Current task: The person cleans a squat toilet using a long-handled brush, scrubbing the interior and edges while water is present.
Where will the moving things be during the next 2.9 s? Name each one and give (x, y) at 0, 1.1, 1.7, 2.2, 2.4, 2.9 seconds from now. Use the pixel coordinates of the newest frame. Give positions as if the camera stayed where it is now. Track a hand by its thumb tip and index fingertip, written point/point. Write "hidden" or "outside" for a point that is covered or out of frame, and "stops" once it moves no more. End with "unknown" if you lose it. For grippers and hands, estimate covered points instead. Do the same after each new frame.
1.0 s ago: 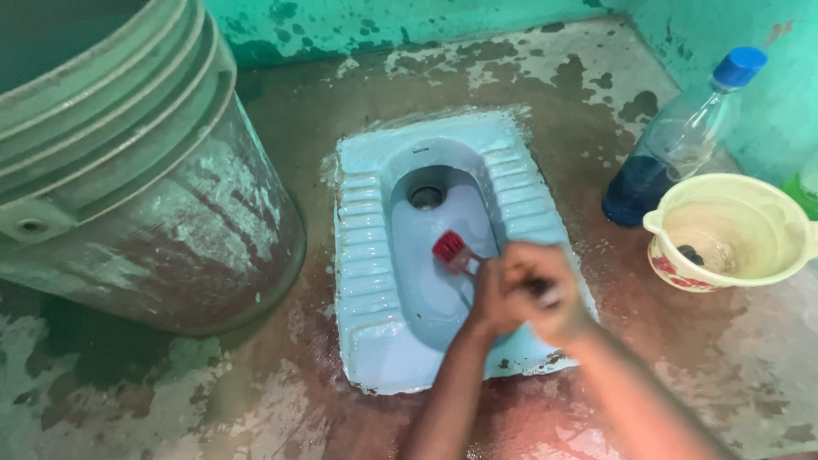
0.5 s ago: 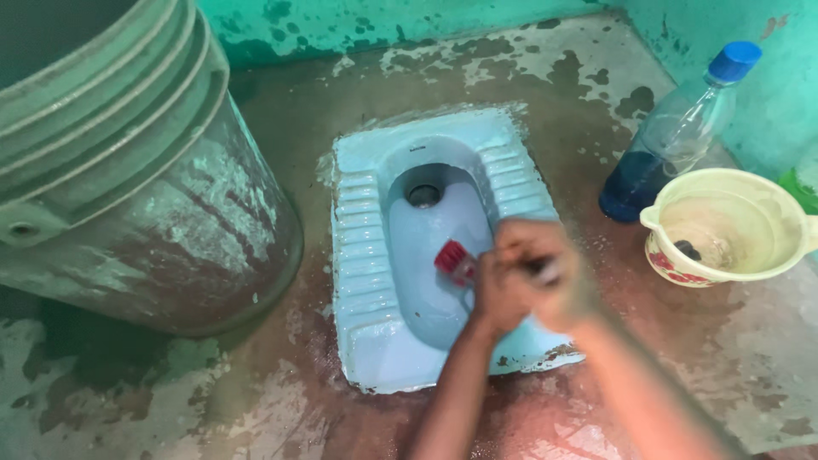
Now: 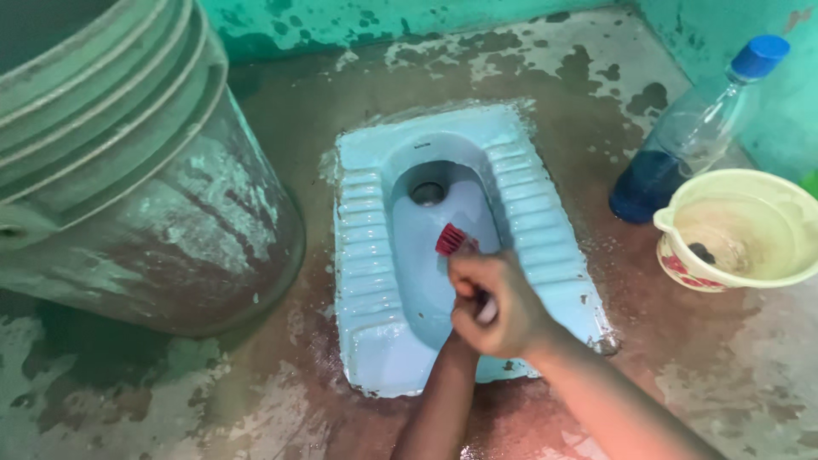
toilet brush with red bristles: (465, 253) (454, 267) (457, 263) (469, 263) (462, 280) (467, 259)
left hand: (491, 266)/(497, 271) (547, 277)/(547, 276) (547, 285)/(530, 291) (473, 282)/(475, 293) (446, 271)/(453, 275) (537, 268)/(522, 232)
right hand: (467, 303)/(482, 293) (497, 300)/(503, 291) (470, 301)/(483, 291) (446, 304)/(474, 297) (434, 292)/(463, 283) (518, 244)/(525, 246)

